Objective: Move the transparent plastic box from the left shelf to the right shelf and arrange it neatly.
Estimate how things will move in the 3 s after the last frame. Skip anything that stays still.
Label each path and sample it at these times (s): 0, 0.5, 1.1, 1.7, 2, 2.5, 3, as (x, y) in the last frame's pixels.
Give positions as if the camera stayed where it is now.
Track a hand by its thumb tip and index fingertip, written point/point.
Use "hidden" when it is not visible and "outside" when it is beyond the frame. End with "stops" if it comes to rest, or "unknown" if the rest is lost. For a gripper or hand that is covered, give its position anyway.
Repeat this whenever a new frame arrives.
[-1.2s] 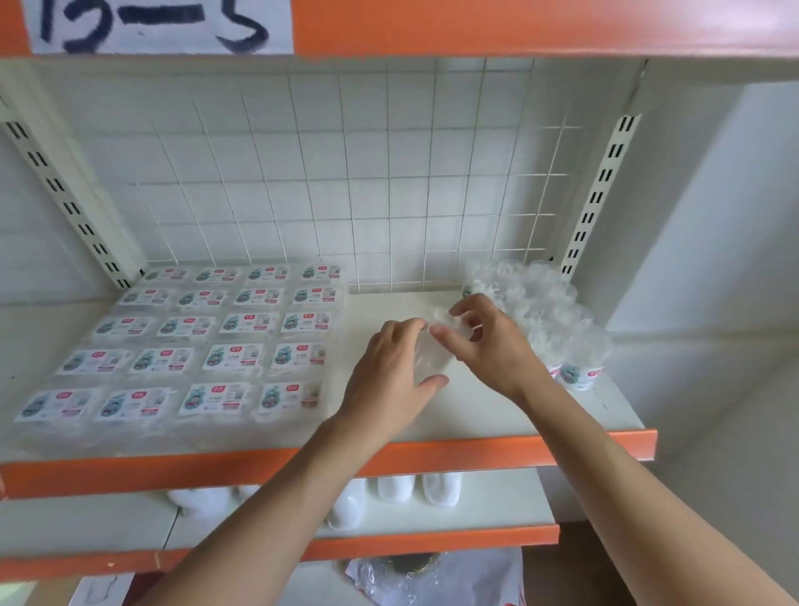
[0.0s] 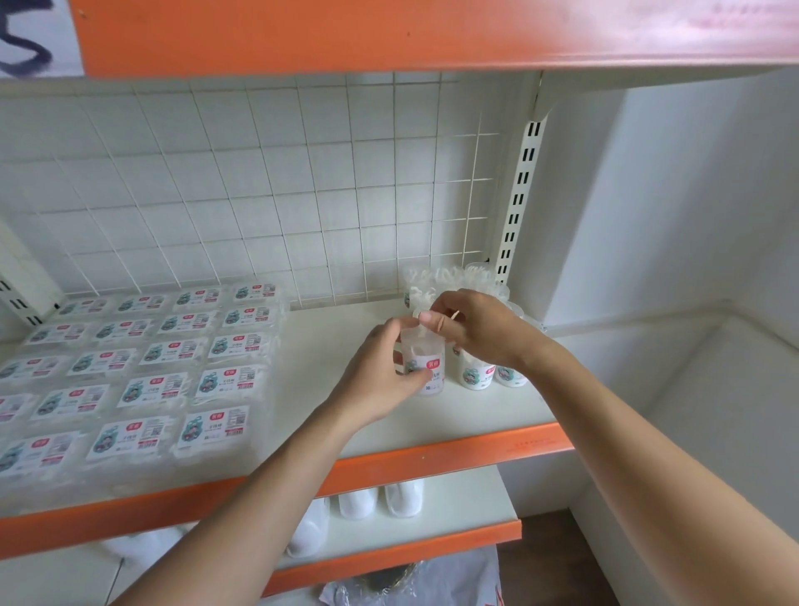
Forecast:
clear plastic-wrapped cylindrical box with label: (424, 357) (431, 368) (437, 361) stops
left hand: (427, 370)/(420, 322) (423, 382)/(429, 342) (427, 370)/(434, 332) (440, 368)/(437, 319) stops
right hand: (418, 315)/(430, 326) (480, 332)/(468, 311) (478, 336)/(470, 317) (479, 331)/(472, 313) (485, 334)/(476, 314) (518, 326)/(501, 303) (515, 333)/(502, 312)

